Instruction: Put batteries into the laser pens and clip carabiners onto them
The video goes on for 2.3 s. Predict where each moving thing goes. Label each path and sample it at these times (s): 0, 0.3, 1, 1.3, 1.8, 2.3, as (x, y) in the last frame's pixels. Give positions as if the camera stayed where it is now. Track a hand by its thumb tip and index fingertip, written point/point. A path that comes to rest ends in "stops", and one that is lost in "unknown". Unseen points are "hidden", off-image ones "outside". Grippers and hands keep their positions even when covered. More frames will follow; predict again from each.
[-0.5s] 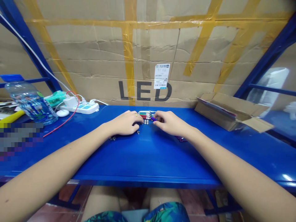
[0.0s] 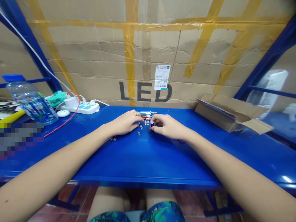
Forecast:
left hand: (139, 124)/(143, 124) (137, 123)/(138, 125) (149, 124)/(150, 124) (148, 126)/(150, 128) (143, 122)/(147, 124) (145, 127)/(151, 129)

